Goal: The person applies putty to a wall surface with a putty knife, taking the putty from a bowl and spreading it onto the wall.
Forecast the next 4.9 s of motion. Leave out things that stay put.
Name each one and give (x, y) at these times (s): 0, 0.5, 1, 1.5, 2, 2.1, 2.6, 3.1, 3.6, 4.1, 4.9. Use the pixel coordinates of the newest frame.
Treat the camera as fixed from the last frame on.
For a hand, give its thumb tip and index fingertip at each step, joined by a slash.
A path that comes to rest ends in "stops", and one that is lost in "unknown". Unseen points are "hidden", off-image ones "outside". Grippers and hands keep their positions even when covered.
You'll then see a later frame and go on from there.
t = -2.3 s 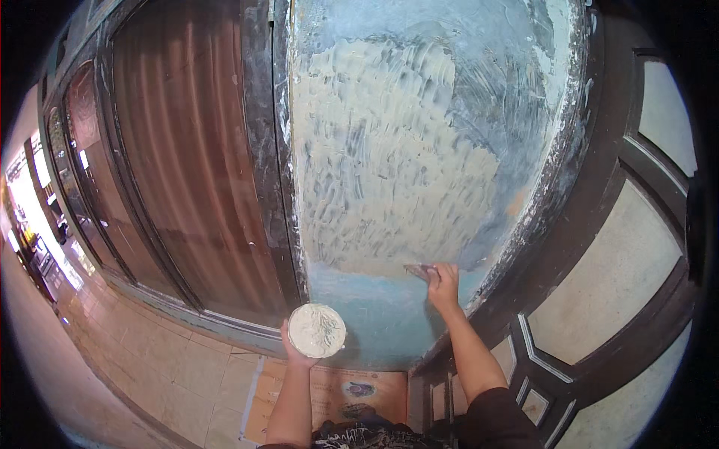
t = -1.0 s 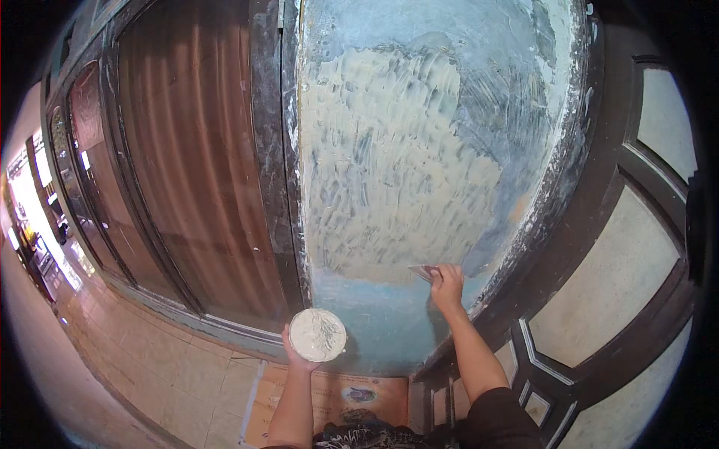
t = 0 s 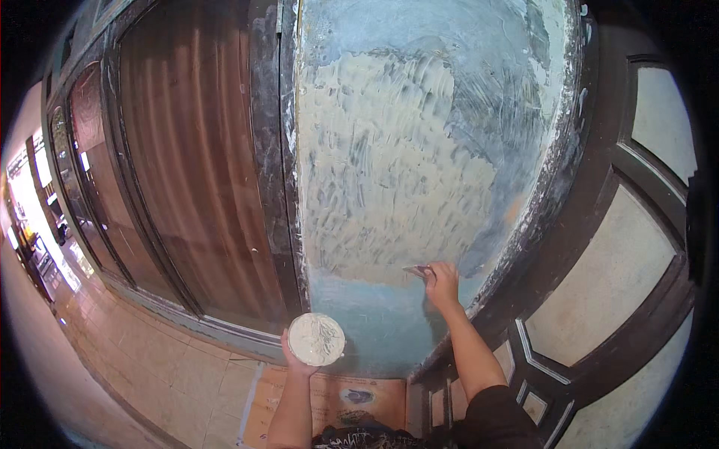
round bowl of putty: (316, 339) (316, 339) (319, 336) (332, 328) (338, 330) (339, 331) (341, 334) (343, 333) (346, 330) (346, 335) (350, 342)
flat putty knife: (417, 271) (422, 271) (421, 268) (371, 302) (368, 309) (366, 311) (367, 311) (374, 309) (418, 289) (426, 280) (424, 276)
left hand: (283, 330)/(311, 317) (283, 329)/(312, 318) (287, 325)/(315, 314) (297, 314)/(329, 303) unknown
right hand: (427, 274)/(427, 267) (431, 274)/(431, 267) (432, 270)/(433, 265) (381, 318)/(366, 315) (372, 326)/(357, 326) (371, 327)/(356, 327) (368, 328)/(356, 325) (380, 324)/(367, 323) (428, 295)/(424, 290) (435, 283)/(433, 277) (433, 278)/(433, 274)

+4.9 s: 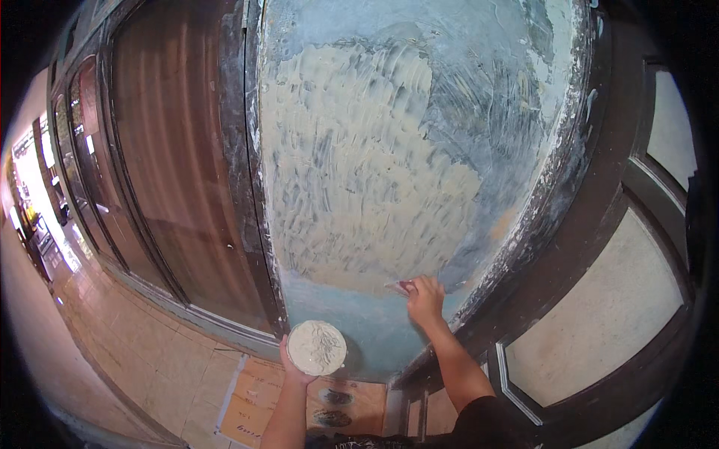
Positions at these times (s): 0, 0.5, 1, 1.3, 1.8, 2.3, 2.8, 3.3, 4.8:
round bowl of putty: (317, 348) (312, 332) (316, 337) (318, 343) (318, 346) (319, 340) (320, 335) (326, 334) (322, 343)
flat putty knife: (400, 286) (400, 281) (399, 278) (394, 295) (396, 298) (398, 302) (375, 308) (362, 318) (402, 301)
left hand: (282, 335)/(313, 324) (281, 317)/(311, 309) (284, 322)/(314, 314) (284, 329)/(316, 320) (283, 332)/(314, 322) unknown
right hand: (410, 289)/(410, 286) (411, 285)/(411, 280) (408, 281)/(409, 278) (403, 296)/(404, 295) (405, 299)/(405, 296) (407, 300)/(406, 295) (389, 308)/(386, 305) (369, 333)/(352, 333) (412, 304)/(411, 298)

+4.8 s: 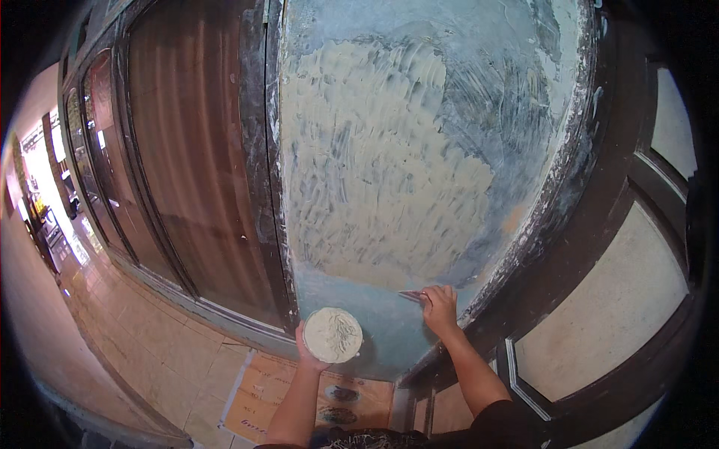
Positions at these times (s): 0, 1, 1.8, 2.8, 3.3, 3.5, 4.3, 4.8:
round bowl of putty: (333, 336) (327, 336) (329, 336) (347, 331) stops
flat putty knife: (413, 295) (412, 286) (413, 287) (379, 304) (375, 306) (373, 305) (410, 298) (423, 280)
left hand: (300, 321)/(331, 312) (295, 322)/(325, 314) (294, 322)/(326, 313) (314, 313)/(346, 305) (315, 315)/(346, 307) (314, 316)/(346, 307) (316, 319)/(348, 312) (311, 318)/(342, 311)
right hand: (424, 298)/(422, 292) (423, 288)/(423, 283) (422, 290)/(422, 284) (382, 322)/(366, 320) (373, 328)/(361, 324) (373, 328)/(360, 325) (421, 305)/(418, 300) (436, 282)/(437, 275)

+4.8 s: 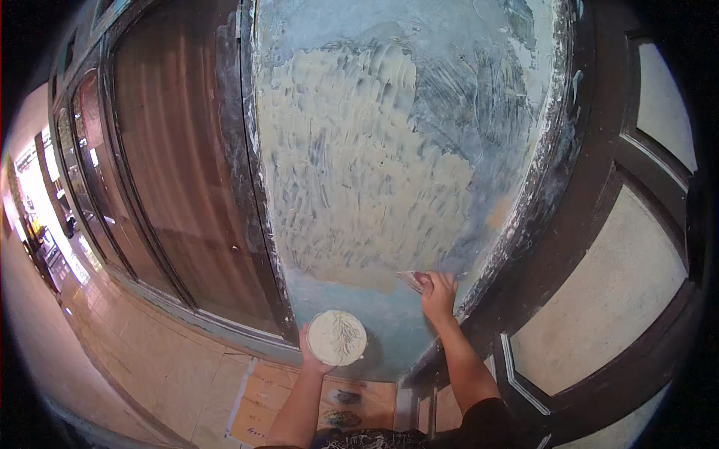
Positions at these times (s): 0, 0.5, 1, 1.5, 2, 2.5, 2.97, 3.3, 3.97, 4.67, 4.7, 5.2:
right hand: (426, 281)/(427, 274) (425, 281)/(426, 273) (422, 284)/(421, 277) (416, 286)/(416, 280) (417, 287)/(417, 281) (418, 284)/(417, 278) (416, 291)/(414, 285) (422, 283)/(422, 278) (416, 287)/(416, 282) (419, 274)/(419, 269) (420, 274)/(420, 269) (426, 275)/(426, 272)

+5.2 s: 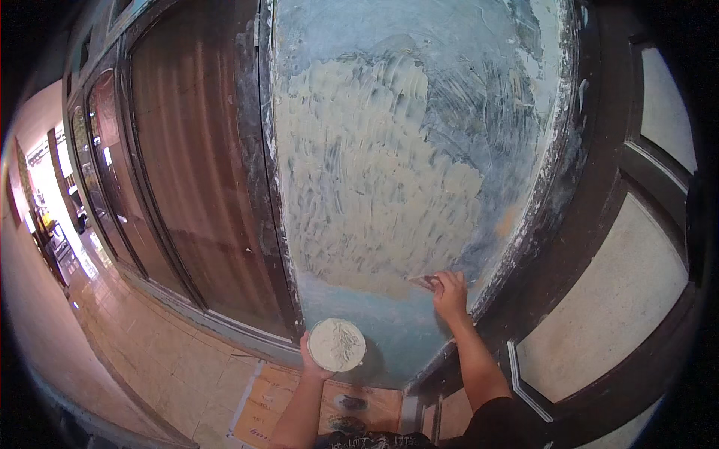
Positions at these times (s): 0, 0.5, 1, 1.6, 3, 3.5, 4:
round bowl of putty: (337, 345) (347, 335) (350, 338) (352, 341) (343, 347) (351, 339) (348, 334)
flat putty knife: (424, 282) (387, 317) (382, 314) (381, 315) (417, 306) (390, 319) (377, 307)
left hand: (305, 331)/(335, 321) (314, 320)/(347, 311) (319, 321)/(351, 313) (320, 325)/(349, 316) (311, 332)/(342, 325) (319, 324)/(350, 316) (318, 316)/(349, 310)
right hand: (436, 282)/(436, 279) (397, 330)/(383, 328) (383, 333)/(371, 331) (387, 335)/(378, 331) (428, 306)/(428, 300) (406, 325)/(397, 320) (380, 332)/(367, 325)

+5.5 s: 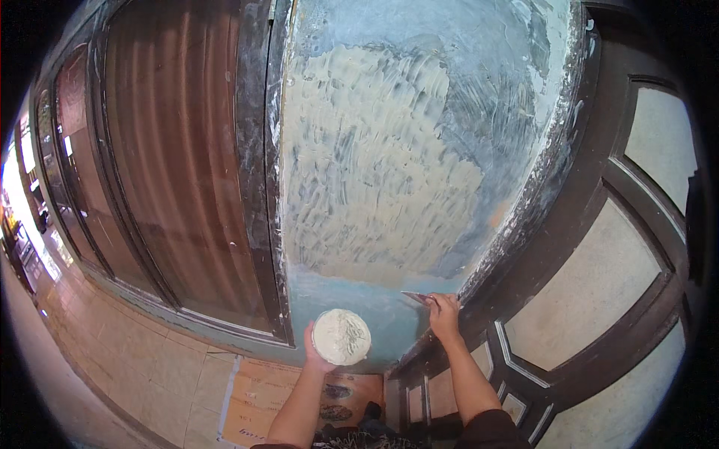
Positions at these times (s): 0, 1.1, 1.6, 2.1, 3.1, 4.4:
round bowl of putty: (342, 337) (328, 335) (327, 335) (325, 335) (330, 335) (336, 339)
flat putty knife: (418, 297) (408, 293) (406, 294) (407, 294) (384, 300) (362, 321)
left hand: (308, 321)/(339, 313) (295, 322)/(324, 311) unknown
right hand: (427, 301)/(426, 295) (418, 292)/(419, 286) (418, 294)/(418, 287) (419, 294)/(419, 287) (405, 304)/(398, 298) (369, 336)/(357, 331)

